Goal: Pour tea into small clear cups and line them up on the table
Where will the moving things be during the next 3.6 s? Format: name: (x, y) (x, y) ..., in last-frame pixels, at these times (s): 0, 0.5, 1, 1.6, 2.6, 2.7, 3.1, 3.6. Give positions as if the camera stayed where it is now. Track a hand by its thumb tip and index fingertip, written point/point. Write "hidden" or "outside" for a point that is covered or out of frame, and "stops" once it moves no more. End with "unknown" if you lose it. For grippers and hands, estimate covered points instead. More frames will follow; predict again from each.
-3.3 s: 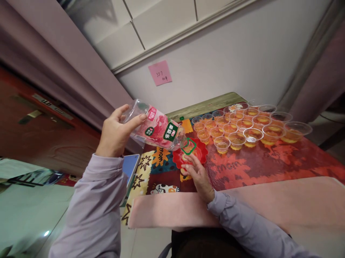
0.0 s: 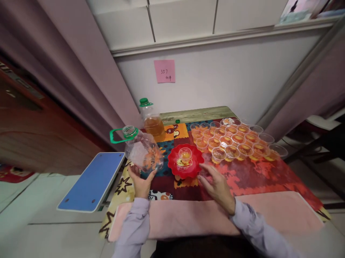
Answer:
small clear plastic cup of tea: (185, 156) (184, 156) (195, 155) (231, 170) stops
left hand: (155, 170)/(132, 164) (176, 197)/(168, 186) (180, 182)/(174, 179) (179, 172)/(176, 175) (183, 175)/(182, 184) unknown
right hand: (199, 176)/(198, 167) (180, 161)/(182, 148) (192, 159)/(195, 143) (225, 170)/(233, 157) (219, 186)/(219, 175) (209, 192)/(206, 183) (197, 176)/(200, 164) (197, 177)/(199, 165)

